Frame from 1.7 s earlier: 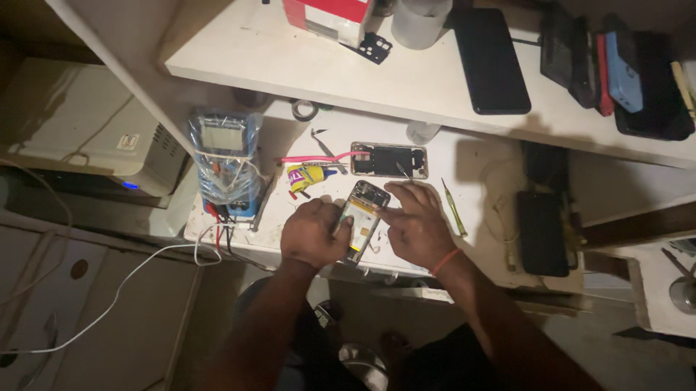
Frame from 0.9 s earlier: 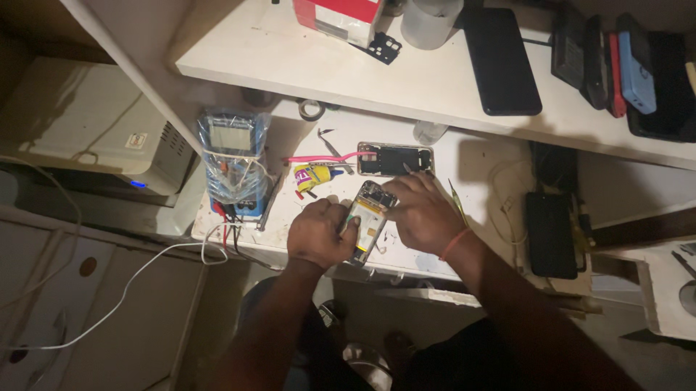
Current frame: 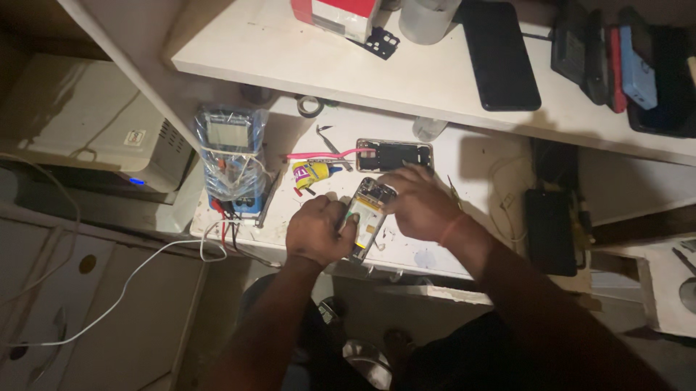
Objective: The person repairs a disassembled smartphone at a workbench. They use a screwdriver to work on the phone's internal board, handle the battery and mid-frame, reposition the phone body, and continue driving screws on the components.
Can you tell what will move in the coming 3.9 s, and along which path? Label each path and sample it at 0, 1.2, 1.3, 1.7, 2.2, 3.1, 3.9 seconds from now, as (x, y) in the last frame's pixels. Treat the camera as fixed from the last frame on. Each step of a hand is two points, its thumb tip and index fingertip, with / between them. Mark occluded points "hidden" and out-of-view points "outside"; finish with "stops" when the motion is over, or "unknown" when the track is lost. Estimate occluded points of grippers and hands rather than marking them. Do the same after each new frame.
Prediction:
left hand: (352, 219)/(347, 206) (352, 219)/(346, 208) (352, 217)/(347, 203) (353, 218)/(348, 205) (352, 220)/(347, 206) (356, 219)/(344, 211) (367, 211)/(366, 202)
right hand: (404, 215)/(385, 216) (393, 216)/(385, 213) (396, 213)/(384, 212) (399, 228)/(382, 213) (397, 227)/(381, 212) (402, 216)/(394, 204) (390, 220)/(387, 207)

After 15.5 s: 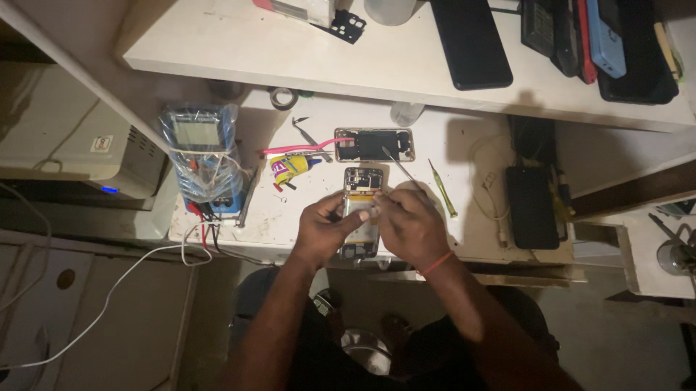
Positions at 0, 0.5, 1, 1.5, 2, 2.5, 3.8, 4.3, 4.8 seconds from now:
opened smartphone body with battery: (362, 213) (362, 213) (360, 213) (355, 215) (354, 213) (355, 212) (357, 215) (297, 203) (336, 216)
left hand: (366, 215)/(366, 196) (364, 213)/(365, 196) (364, 214)/(364, 198) (360, 212)/(361, 199) (355, 208)/(359, 196) (357, 209)/(360, 197) (357, 213)/(359, 196) (294, 202)/(293, 181) (334, 216)/(343, 184)
right hand: (383, 210)/(377, 197) (376, 223)/(377, 200) (379, 221)/(377, 203) (377, 222)/(373, 211) (380, 201)/(372, 193) (370, 195)/(369, 194) (372, 193)/(373, 200) (393, 217)/(391, 207) (392, 229)/(389, 213)

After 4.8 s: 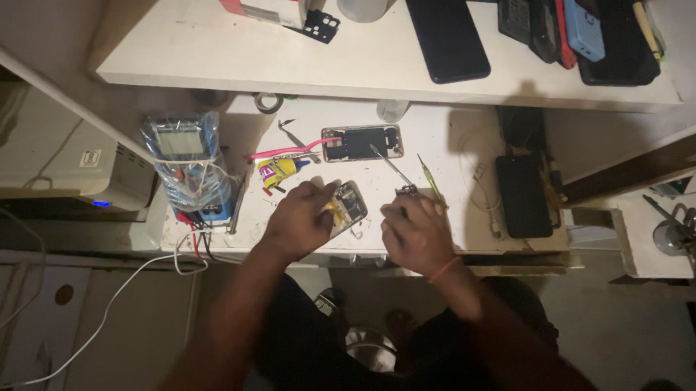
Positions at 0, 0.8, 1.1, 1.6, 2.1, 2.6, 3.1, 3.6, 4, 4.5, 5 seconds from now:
black plastic motherboard cover: (408, 199) (408, 199) (407, 203) (409, 205) (387, 199) (360, 202) stops
left hand: (328, 216)/(335, 183) (350, 214)/(338, 183) (346, 221)/(341, 190) (348, 235)/(351, 218) (348, 231)/(350, 211) (349, 233)/(346, 209) (349, 235)/(346, 201) (349, 235)/(349, 202) (347, 234)/(348, 204) (347, 231)/(351, 204) (359, 212)/(352, 205)
right hand: (386, 226)/(382, 209) (426, 221)/(415, 180) (422, 219)/(406, 186) (420, 221)/(408, 188) (395, 216)/(384, 184) (374, 217)/(366, 193) (375, 219)/(361, 190) (373, 217)/(364, 185) (374, 217)/(362, 188) (375, 217)/(361, 189) (410, 166)/(405, 157)

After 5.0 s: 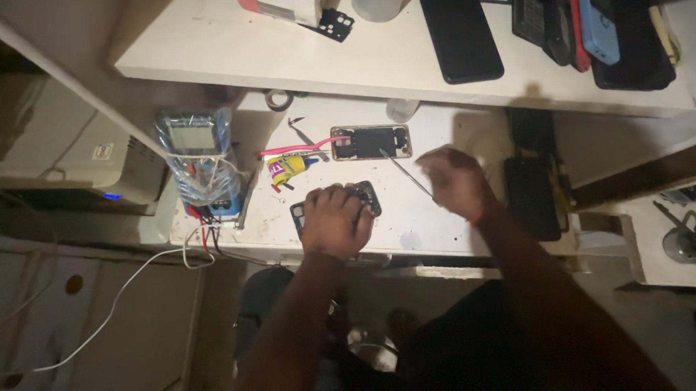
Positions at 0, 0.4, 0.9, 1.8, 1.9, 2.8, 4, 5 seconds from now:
yellow-green precision screwdriver: hidden (440, 185) (427, 157) (413, 172) (408, 174) (394, 186) (377, 172) (380, 171)
right hand: (418, 167)/(413, 158) (441, 187)/(449, 193) (435, 176)/(437, 164) (404, 174)/(448, 139) (399, 179)/(438, 150) (388, 193)/(404, 166) (367, 173)/(380, 166) (373, 174)/(367, 156)

